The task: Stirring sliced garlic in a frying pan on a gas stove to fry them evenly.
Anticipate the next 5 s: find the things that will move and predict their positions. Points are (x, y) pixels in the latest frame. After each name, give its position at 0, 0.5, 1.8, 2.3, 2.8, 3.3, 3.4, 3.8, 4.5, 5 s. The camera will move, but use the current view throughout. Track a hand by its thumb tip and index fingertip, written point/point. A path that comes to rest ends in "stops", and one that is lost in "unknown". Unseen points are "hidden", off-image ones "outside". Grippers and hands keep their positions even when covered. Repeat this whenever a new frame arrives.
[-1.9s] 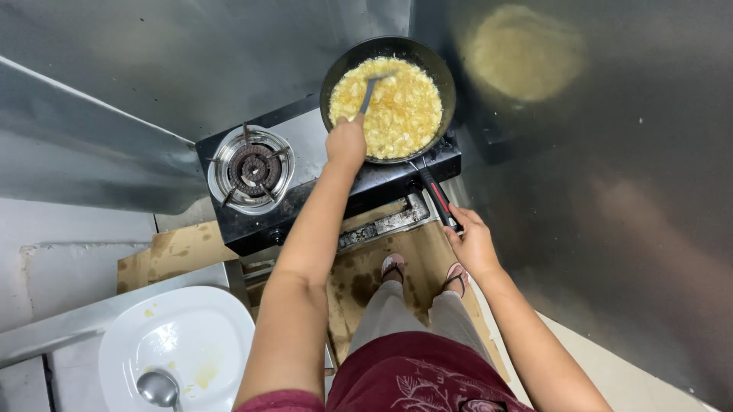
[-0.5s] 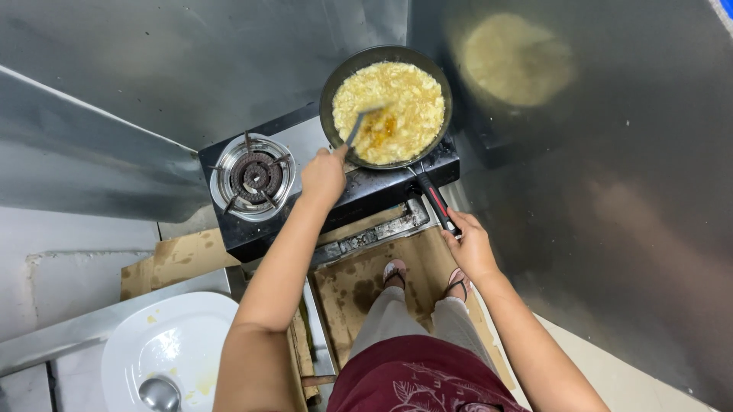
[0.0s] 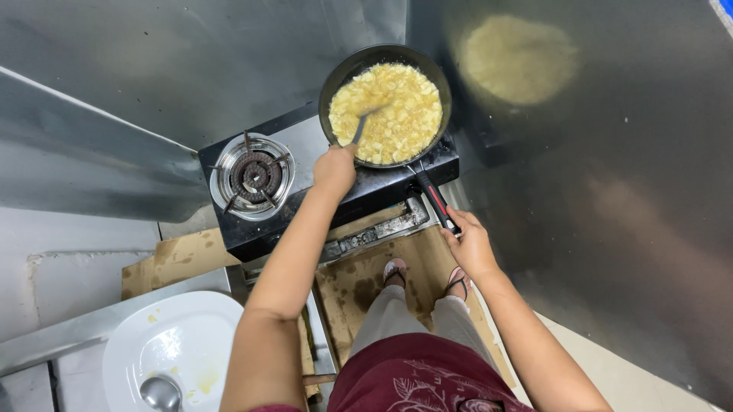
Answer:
dark slotted spatula: (361, 122) (351, 163) (366, 131) (372, 140) (380, 141) (385, 136) (378, 122) (386, 130) (368, 140) (378, 146)
left hand: (350, 160)/(355, 153) (328, 188)/(334, 188) (364, 169)/(365, 175) (370, 176)/(371, 182) (378, 178)/(377, 182) (378, 171)/(380, 178) (371, 161)/(371, 165) (378, 166)/(378, 165) (373, 181)/(372, 185) (382, 182)/(381, 187)

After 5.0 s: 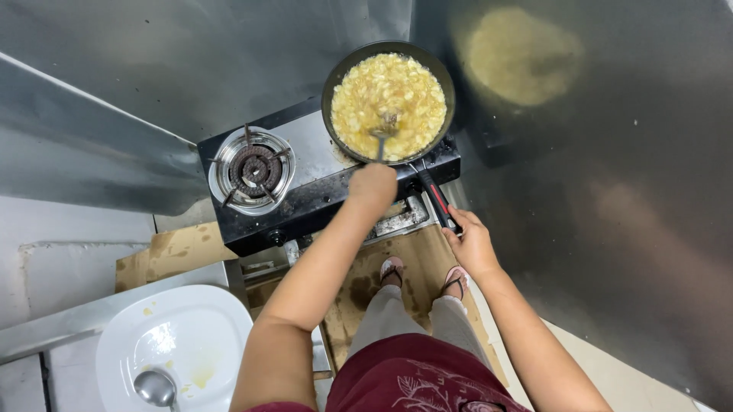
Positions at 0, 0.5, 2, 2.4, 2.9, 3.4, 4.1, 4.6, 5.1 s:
dark slotted spatula: (381, 143) (392, 140) (345, 151) (354, 148) (364, 85) (372, 114) (343, 159) (366, 122) (378, 90)
left hand: (385, 180)/(384, 185) (391, 179)/(388, 183) (316, 176)/(316, 181) (329, 177)/(339, 170) (347, 124)/(354, 114) (359, 149)/(362, 148) (314, 181)/(320, 185) (345, 155)/(353, 147) (367, 129)/(371, 120)

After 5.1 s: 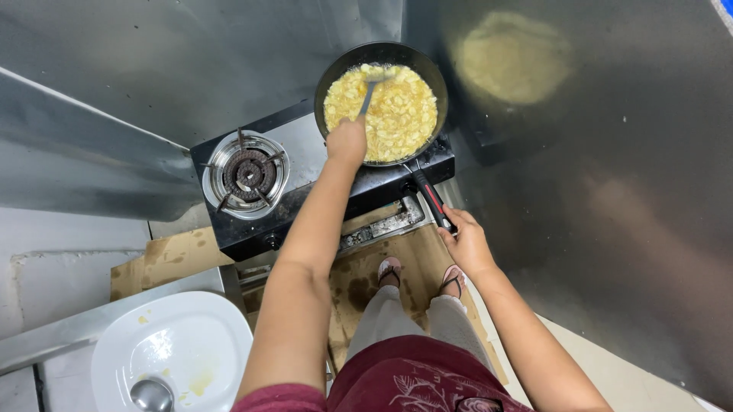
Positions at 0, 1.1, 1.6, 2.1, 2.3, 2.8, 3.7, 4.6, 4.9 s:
dark slotted spatula: (370, 90) (355, 160) (365, 108) (350, 136) (352, 148) (354, 150) (370, 140) (339, 116) (324, 102)
left hand: (360, 129)/(364, 120) (331, 187)/(337, 188) (354, 156)/(358, 140) (338, 175)/(342, 167) (328, 183)/(338, 177) (327, 183)/(341, 174) (358, 174)/(360, 176) (320, 152)/(326, 143) (310, 133)/(311, 127)

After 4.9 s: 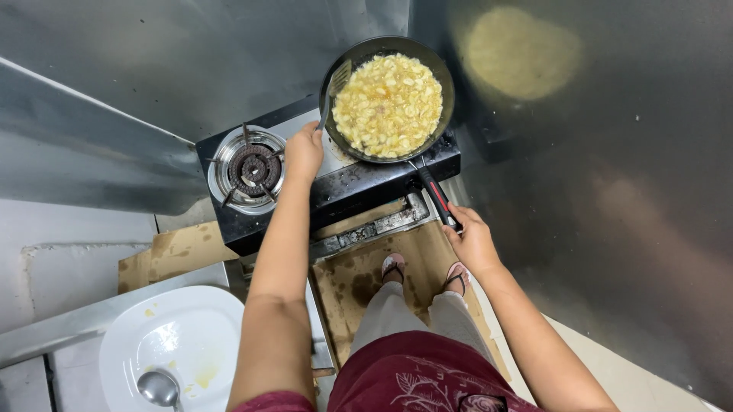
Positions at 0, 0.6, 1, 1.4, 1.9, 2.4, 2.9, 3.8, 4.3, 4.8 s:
dark slotted spatula: (330, 97) (379, 129) (382, 123) (393, 135) (370, 131) (359, 127) (399, 135) (359, 118) (328, 119) (337, 105)
left hand: (315, 129)/(316, 122) (345, 161)/(351, 156) (352, 168)/(357, 158) (364, 174)/(368, 164) (345, 168)/(348, 162) (343, 166)/(345, 158) (370, 181)/(375, 170) (347, 170)/(349, 157) (320, 154)/(322, 148) (331, 149)/(331, 139)

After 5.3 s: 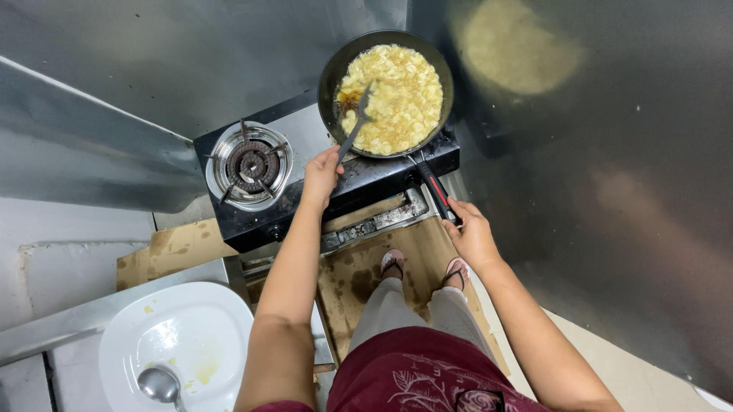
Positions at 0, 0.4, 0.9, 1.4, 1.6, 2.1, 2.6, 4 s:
dark slotted spatula: (360, 122) (369, 111) (367, 118) (359, 121) (354, 119) (331, 106) (348, 132) (382, 94)
left hand: (335, 154)/(338, 148) (350, 162)/(352, 150) (346, 166)/(347, 156) (343, 165)/(345, 157) (340, 163)/(342, 155) (324, 152)/(324, 141) (323, 168)/(329, 161) (364, 135)/(368, 129)

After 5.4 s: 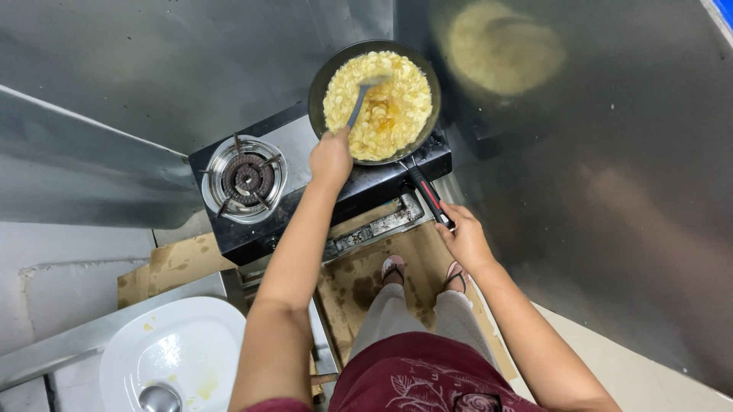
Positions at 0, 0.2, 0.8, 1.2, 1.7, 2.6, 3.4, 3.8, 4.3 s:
dark slotted spatula: (361, 98) (373, 85) (366, 137) (336, 168) (350, 119) (363, 136) (362, 141) (344, 88) (373, 115)
left hand: (344, 145)/(348, 130) (364, 126)/(367, 114) (337, 178)/(346, 167) (308, 199)/(320, 193) (331, 162)/(338, 147) (343, 174)/(348, 168) (337, 182)/(344, 170) (335, 130)/(337, 119) (363, 158)/(365, 152)

